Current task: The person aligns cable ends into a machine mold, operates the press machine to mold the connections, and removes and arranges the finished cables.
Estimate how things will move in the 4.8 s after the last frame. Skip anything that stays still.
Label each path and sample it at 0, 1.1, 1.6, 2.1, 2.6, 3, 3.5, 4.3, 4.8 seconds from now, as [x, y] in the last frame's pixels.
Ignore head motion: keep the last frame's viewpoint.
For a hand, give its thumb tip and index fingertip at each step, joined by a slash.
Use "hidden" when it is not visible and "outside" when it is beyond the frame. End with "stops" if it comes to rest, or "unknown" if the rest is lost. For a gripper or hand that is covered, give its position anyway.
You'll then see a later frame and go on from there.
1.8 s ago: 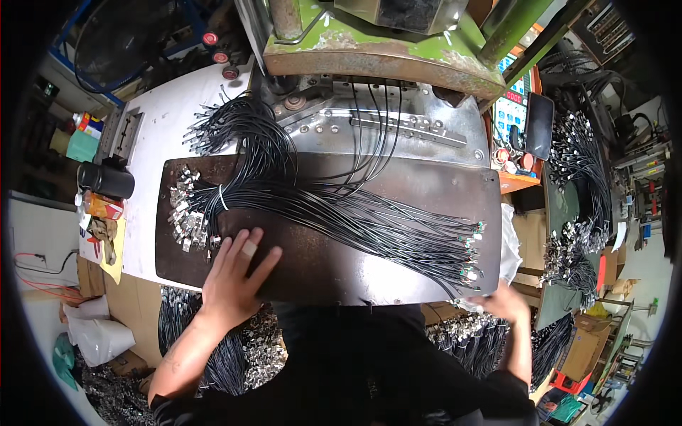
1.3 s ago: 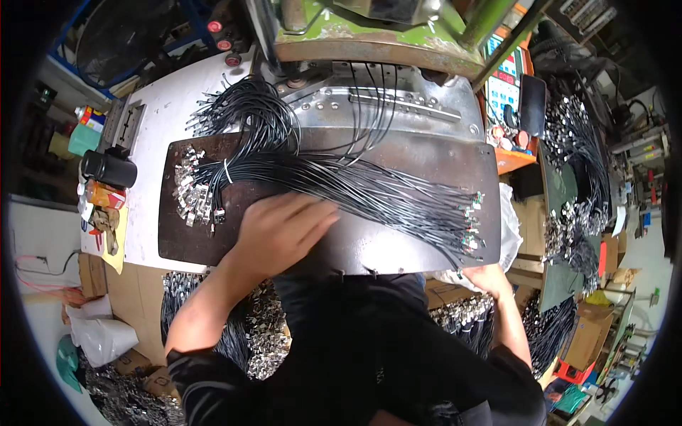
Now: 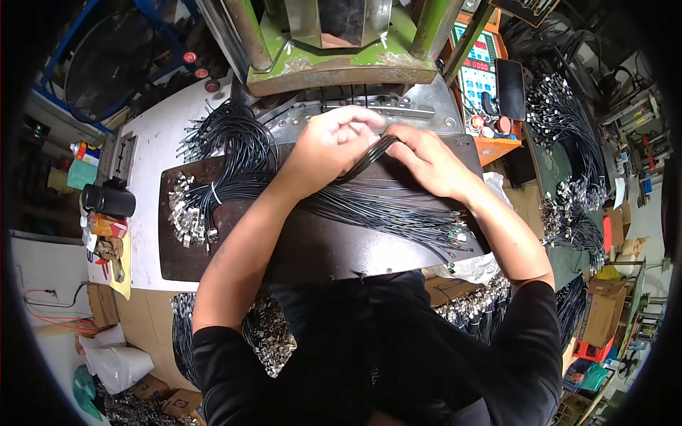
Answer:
small bunch of black cables: [373, 152] [363, 156] [382, 168] [389, 167] [399, 166] [400, 164] [391, 169] stops
left hand: [384, 146]/[389, 152] [379, 142]/[384, 133] [371, 145]/[381, 138] [370, 146]/[378, 142] [377, 144]/[381, 143] [379, 145]/[383, 143] [371, 148]/[378, 145] [358, 144]/[368, 141] [357, 146]/[367, 143]
right hand: [388, 157]/[377, 145] [383, 158]/[376, 138] [403, 154]/[397, 144] [411, 152]/[403, 144] [433, 153]/[426, 142] [433, 149]/[423, 139] [421, 142]/[413, 139] [422, 142]/[403, 122] [418, 148]/[404, 132]

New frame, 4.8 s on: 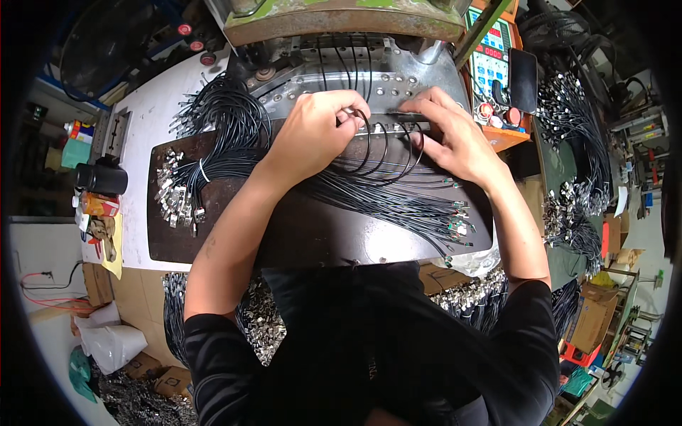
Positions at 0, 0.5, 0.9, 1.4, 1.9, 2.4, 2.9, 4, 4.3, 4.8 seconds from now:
slotted metal mold bar: hidden hidden hidden hidden [404, 82] [378, 98] stops
small bunch of black cables: [350, 72] [350, 72] [350, 72] [321, 90] [343, 102] [185, 97] hidden hidden hidden hidden
small bunch of black cables: [386, 154] [389, 160] [389, 160] [389, 160] [389, 160] [389, 160] [387, 156] [331, 99] [343, 81] [343, 81]
left hand: [348, 124]/[360, 122] [351, 124]/[364, 125] [326, 114]/[336, 91] [342, 39]/[357, 46] [349, 117]/[358, 131] [155, 115]/[142, 100] [367, 124]/[363, 106] [322, 58]/[306, 31] [249, 241]/[246, 184] [256, 241]/[260, 198]
right hand: [420, 131]/[405, 111] [404, 143]/[394, 119] [425, 132]/[402, 94] [374, 28]/[378, 19] [416, 71]/[412, 66] [504, 135]/[498, 124] [417, 129]/[416, 121] [367, 58]/[351, 30] [487, 187]/[485, 174] [439, 242]/[440, 219]

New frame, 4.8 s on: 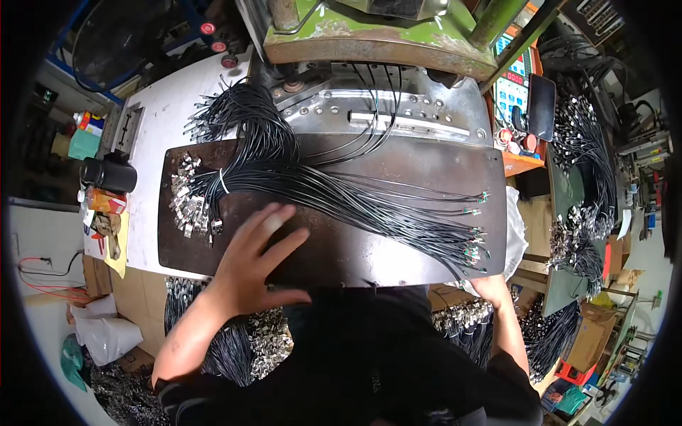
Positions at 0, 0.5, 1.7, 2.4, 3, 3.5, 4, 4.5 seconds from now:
slotted metal mold bar: [409, 124] [409, 124] hidden [413, 141] [414, 158] stops
small bunch of black cables: hidden [402, 210] [432, 179] [403, 161] [429, 196] [433, 206] [431, 206] [417, 197]
left hand: [301, 274]/[311, 234] [383, 215]/[380, 206] [431, 179]/[443, 178] [411, 158]/[415, 151] [435, 171]/[448, 155] [416, 176]/[428, 170] [418, 175]/[432, 171] [394, 173]/[411, 166]
right hand: [462, 271]/[464, 249] [515, 240]/[517, 226] [466, 157]/[454, 140] [439, 162]/[438, 145] [440, 179]/[431, 172] [454, 184]/[451, 178] [458, 174]/[455, 168] [454, 181]/[445, 162]

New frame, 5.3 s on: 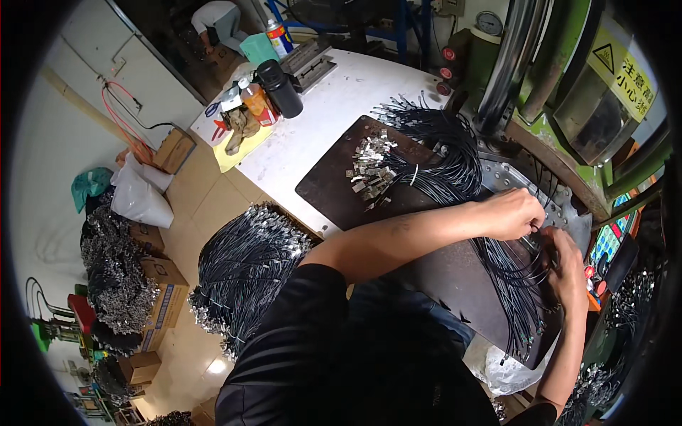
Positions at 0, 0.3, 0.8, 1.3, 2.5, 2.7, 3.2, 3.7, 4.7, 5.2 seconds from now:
small bunch of black cables: [545, 183] [545, 183] [545, 183] [545, 183] [545, 183] [545, 183] [545, 183] [545, 183] [540, 226] [448, 117]
left hand: [525, 227]/[531, 228] [527, 224]/[533, 226] [538, 231]/[542, 231] [548, 237]/[549, 237] [561, 254]/[563, 252] [556, 261]/[559, 258] [548, 233]/[555, 232] [550, 218]/[554, 212] [579, 237]/[577, 247] [489, 129]/[475, 116]
right hand: [551, 263]/[545, 233] [547, 257]/[545, 234] [552, 260]/[552, 256] [570, 269]/[569, 260] [574, 276]/[574, 266] [571, 275]/[570, 266] [567, 272]/[567, 263] [566, 269]/[567, 253] [596, 231]/[599, 223] [611, 294]/[612, 285]

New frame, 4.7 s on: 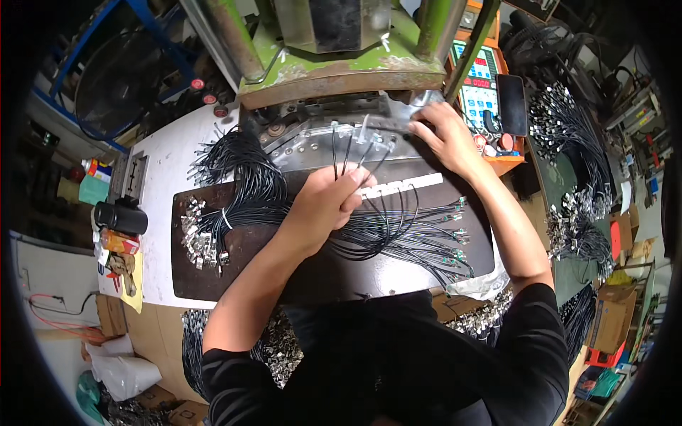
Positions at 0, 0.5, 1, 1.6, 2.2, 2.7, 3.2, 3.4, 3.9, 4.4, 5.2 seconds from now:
slotted metal mold bar: [390, 125] [379, 138] [379, 138] [379, 138] [379, 138] [379, 138] [379, 138] [379, 138] [379, 138] [379, 138] [356, 196]
small bunch of black cables: [351, 166] [192, 162] hidden hidden hidden hidden hidden hidden hidden hidden hidden
small bunch of black cables: [394, 215] [394, 215] [403, 206] [341, 167] [344, 139] stops
small bunch of black cables: hidden hidden hidden hidden hidden hidden hidden [397, 214] [389, 182] [359, 192] [337, 191]
left hand: [356, 169]/[367, 179] [178, 173]/[169, 170] [389, 217]/[388, 196] [346, 126]/[338, 122] [309, 160]/[300, 130] [259, 285]/[259, 255] [365, 228]/[367, 214] [381, 220]/[381, 211] [368, 196]/[370, 196] [372, 176]/[385, 173] [364, 181]/[369, 177]
right hand: [409, 122]/[409, 110] [492, 167]/[486, 155] [407, 181]/[403, 170] [367, 87]/[367, 75] [391, 133]/[378, 108] [439, 269]/[437, 250] [456, 296]/[451, 274] [488, 236]/[488, 225] [414, 206]/[414, 190] [379, 190]/[370, 184] [386, 192]/[379, 170]

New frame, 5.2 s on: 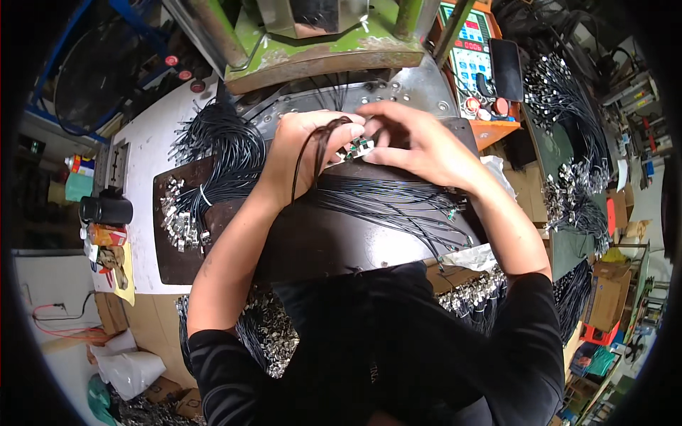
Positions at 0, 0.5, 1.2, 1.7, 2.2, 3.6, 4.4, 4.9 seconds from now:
slotted metal mold bar: [346, 157] [373, 150] [373, 150] [373, 150] [373, 150] [374, 153] [367, 152] [367, 152]
small bunch of black cables: [332, 94] [332, 94] [332, 94] [332, 94] [332, 94] [332, 94] [332, 94] [323, 113]
small bunch of black cables: [323, 144] [334, 143] [381, 170] [370, 181] [378, 172] [373, 178] [379, 178] [379, 178]
left hand: [355, 131]/[361, 128] [347, 135]/[353, 131] [377, 147]/[383, 144] [349, 156]/[354, 149] [361, 153]/[365, 148] [351, 157]/[355, 157] [308, 127]/[315, 105] [325, 93]/[338, 96]
right hand: [382, 145]/[373, 120] [407, 143]/[397, 131] [407, 142]/[405, 138] [421, 163]/[411, 157] [432, 151]/[424, 144] [400, 158]/[389, 132] [410, 122]/[394, 94] [350, 49]/[353, 40]

